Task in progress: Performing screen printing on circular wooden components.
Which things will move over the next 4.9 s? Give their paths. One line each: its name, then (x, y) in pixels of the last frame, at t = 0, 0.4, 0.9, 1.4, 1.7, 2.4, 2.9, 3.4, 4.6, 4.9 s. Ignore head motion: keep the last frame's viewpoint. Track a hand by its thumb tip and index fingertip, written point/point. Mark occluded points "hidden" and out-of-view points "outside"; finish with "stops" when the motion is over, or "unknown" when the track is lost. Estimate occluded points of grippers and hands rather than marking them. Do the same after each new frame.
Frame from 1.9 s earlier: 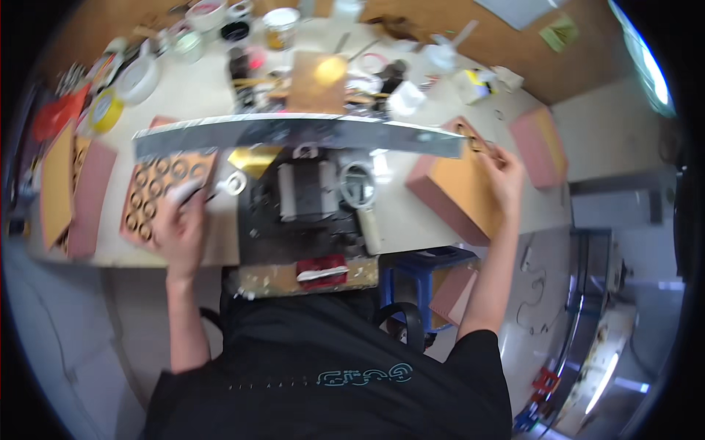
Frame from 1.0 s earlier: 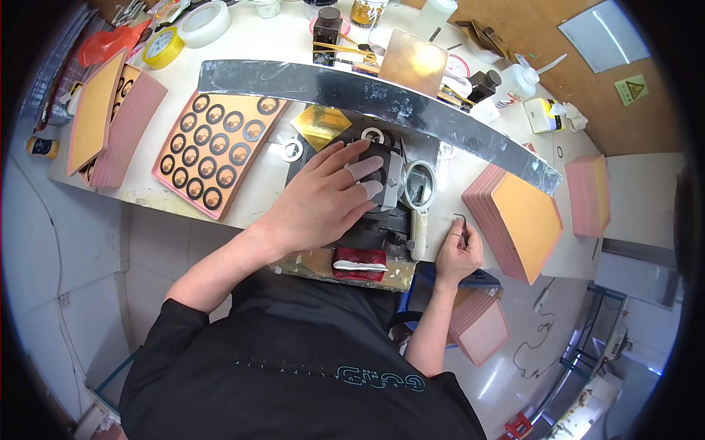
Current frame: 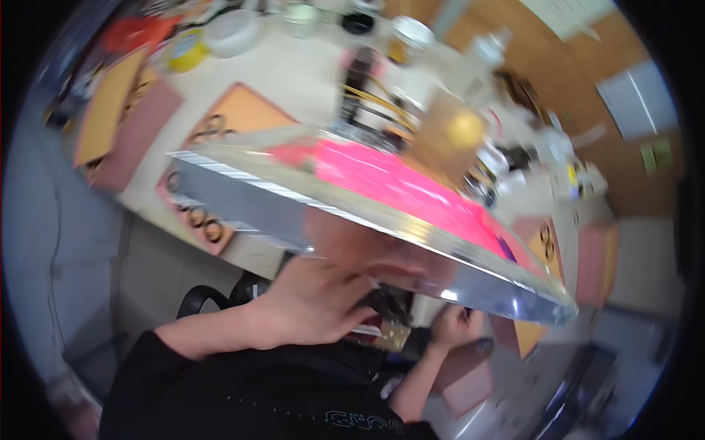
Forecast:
thin metal tweezers: hidden hidden hidden hidden (580, 345) (482, 303) (482, 301) (463, 312) hidden (573, 423)
left hand: (362, 313)/(372, 270) (361, 314)/(383, 259) (273, 227)/(282, 188) (172, 172)/(159, 151) (177, 176)/(169, 162) (186, 178)/(175, 161) (188, 181)/(177, 164) (172, 174)/(173, 168) (174, 155)/(173, 154) (169, 165)/(166, 158)
right hand: (460, 302)/(464, 300) (553, 323)/(562, 313) unknown

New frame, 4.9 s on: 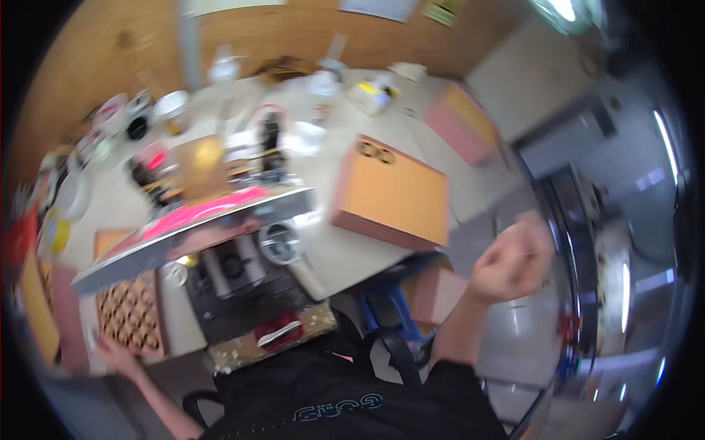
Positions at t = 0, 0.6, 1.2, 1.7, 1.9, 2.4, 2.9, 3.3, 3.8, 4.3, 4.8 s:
metal screen printing frame: (198, 233) (198, 233) (198, 233) (198, 233) (198, 233) (198, 233) (198, 233) (198, 233) (229, 274) (225, 269) (181, 232)
flat brown squeegee: (203, 167) (203, 167) (203, 167) (203, 167) (203, 167) (203, 167) (203, 167) (203, 167) (219, 232) (232, 275) (197, 171)
red and white wiping pad: (279, 331) (279, 331) (282, 331) (285, 331) (287, 331) (331, 268) (222, 272) (277, 342) stops
thin metal tweezers: (541, 240) (358, 239) (345, 279) (332, 319) (326, 337) hidden hidden hidden (275, 246) (285, 294) hidden
left hand: (101, 334)/(97, 332) (108, 362)/(80, 351) unknown
right hand: (515, 239)/(521, 218) (362, 248)/(361, 243) (356, 236)/(354, 232) (320, 304)/(315, 295) (309, 324)/(300, 322) (352, 268)/(348, 273) (254, 273)/(248, 271) (333, 285)/(329, 285) (257, 214)/(237, 208) (277, 267)/(252, 267) (271, 137)/(264, 116)

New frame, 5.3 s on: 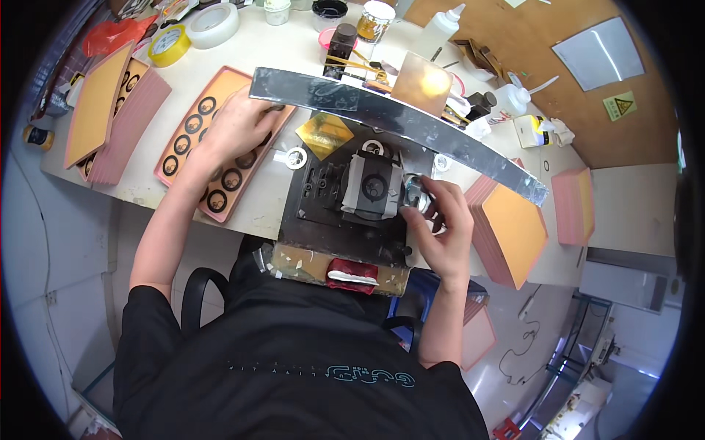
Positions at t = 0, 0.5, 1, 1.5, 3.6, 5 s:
black ring: (374, 186) (376, 187) (520, 202) (531, 206) hidden (530, 206)
black ring: (256, 115) (233, 119) (172, 156) (169, 155) (143, 215) (376, 176)
thin metal tweezers: hidden hidden hidden (536, 220) hidden (464, 245)
left hand: (272, 115)/(274, 110) (224, 125)/(226, 104) (166, 159)/(165, 142) (164, 157)/(160, 140) (147, 212)/(137, 202) (369, 199)/(379, 189)
right hand: (407, 212)/(418, 183) (396, 206)/(394, 177) (514, 219)/(523, 208) (530, 217)/(536, 213) (510, 151)/(509, 153) (457, 236)/(455, 248)

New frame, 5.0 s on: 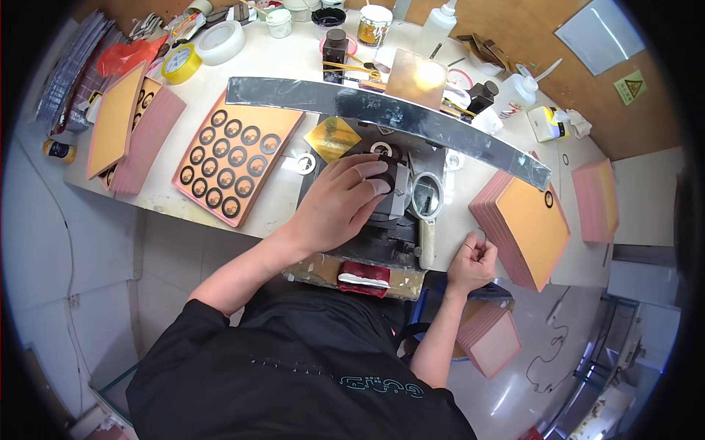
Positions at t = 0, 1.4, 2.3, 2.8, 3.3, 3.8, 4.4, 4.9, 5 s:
metal screen printing frame: (394, 112) (394, 112) (394, 112) (394, 112) (369, 159) (354, 181) (368, 163) (394, 108) (394, 108)
flat brown squeegee: (416, 78) (416, 78) (416, 78) (416, 78) (416, 78) (393, 150) (417, 113) (413, 74) (413, 74)
red and white wiping pad: (363, 279) (363, 279) (398, 160) (369, 184) (369, 265) stops
thin metal tweezers: (483, 244) (480, 237) hidden hidden hidden (436, 198) hidden hidden hidden
left hand: (377, 198)/(385, 186) (371, 233)/(382, 198) (200, 345)/(241, 222) (308, 257)/(321, 190) (140, 207)/(233, 123) (250, 247)/(304, 240) (193, 212)/(228, 171) (218, 122)/(219, 113) (218, 124)/(220, 114)
right hand: (475, 234)/(474, 247) (474, 235)/(471, 246) (424, 188)/(421, 182) (400, 207)/(394, 197) (499, 223)/(502, 212) (429, 169)/(415, 155) (459, 121)/(450, 108) (429, 206)/(439, 175) (417, 209)/(424, 176)

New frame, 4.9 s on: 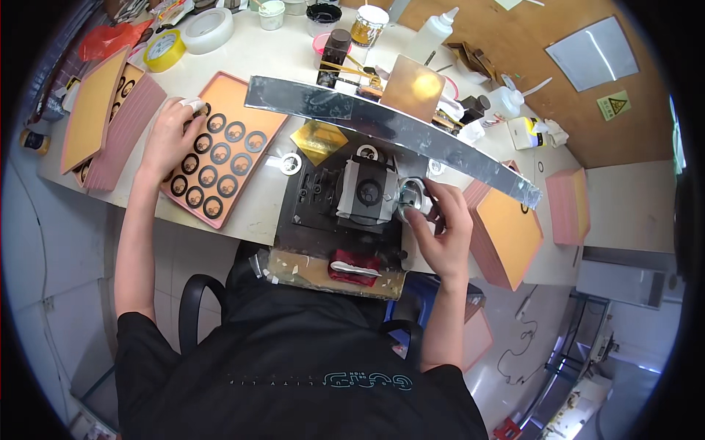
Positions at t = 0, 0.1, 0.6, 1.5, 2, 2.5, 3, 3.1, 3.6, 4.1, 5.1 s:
metal screen printing frame: (397, 123) (397, 123) (397, 123) (397, 123) (397, 123) (397, 123) (397, 123) (397, 123) (397, 123) (397, 123) (353, 190)
flat brown squeegee: (413, 88) (413, 88) (413, 88) (413, 88) (413, 88) (413, 88) (413, 88) (413, 88) (413, 88) (413, 88) (374, 207)
red and white wiping pad: (355, 267) (355, 267) (355, 267) (355, 267) (355, 267) (355, 267) (359, 269) (353, 280) (347, 269) (346, 281) (346, 281)
black ring: (369, 191) (369, 191) (368, 193) (526, 219) stops
black ring: (203, 110) (203, 111) (188, 97) (243, 157) (373, 178) (369, 185) (366, 194) (365, 196) (365, 196) hidden hidden
thin metal tweezers: hidden hidden hidden hidden (457, 248) (452, 245) (379, 301) (384, 309) (370, 306) (447, 276) (416, 256)
left hand: (199, 119)/(201, 109) (200, 120)/(202, 110) (185, 99)/(190, 86) (240, 161)/(244, 144) (364, 207)/(369, 198) (364, 221)/(361, 210) (363, 240)/(358, 211) (349, 240)/(346, 206) (338, 264)/(341, 211) (357, 276)/(368, 224) (263, 253)/(292, 234)
right hand: (413, 213)/(424, 184) (402, 216)/(411, 184) (387, 212)/(386, 182) (526, 231)/(535, 227) (446, 240)/(449, 236) (446, 240)/(447, 240) (381, 284)/(376, 274) (385, 281)/(379, 272) (369, 273)/(362, 262) (444, 260)/(446, 249) (419, 225)/(403, 213)

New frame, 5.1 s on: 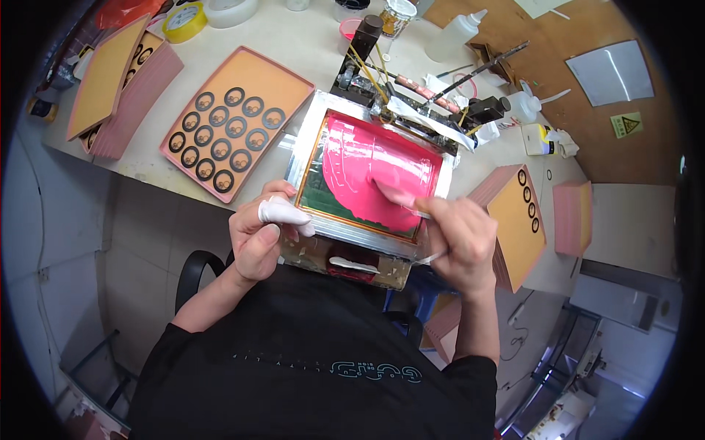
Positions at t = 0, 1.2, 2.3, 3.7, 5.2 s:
metal screen printing frame: (372, 176) (400, 170) (429, 119) stops
flat brown squeegee: (397, 194) (447, 123) (445, 84) stops
red and white wiping pad: (354, 265) (354, 265) (354, 265) (354, 265) (402, 184)
black ring: hidden hidden (393, 181) (539, 242) hidden
black ring: (235, 97) (235, 97) (219, 67) (373, 177) hidden
thin metal tweezers: (430, 247) hidden hidden (455, 240) (450, 225)
left hand: (277, 230)/(309, 213) (262, 169)/(308, 116) (213, 74)/(219, 57) (372, 204)/(384, 194) (236, 189)/(210, 132)
right hand: (435, 217)/(422, 203) (481, 136)/(476, 119) (406, 200)/(407, 170) (453, 234)/(453, 237) (428, 204)/(426, 195)

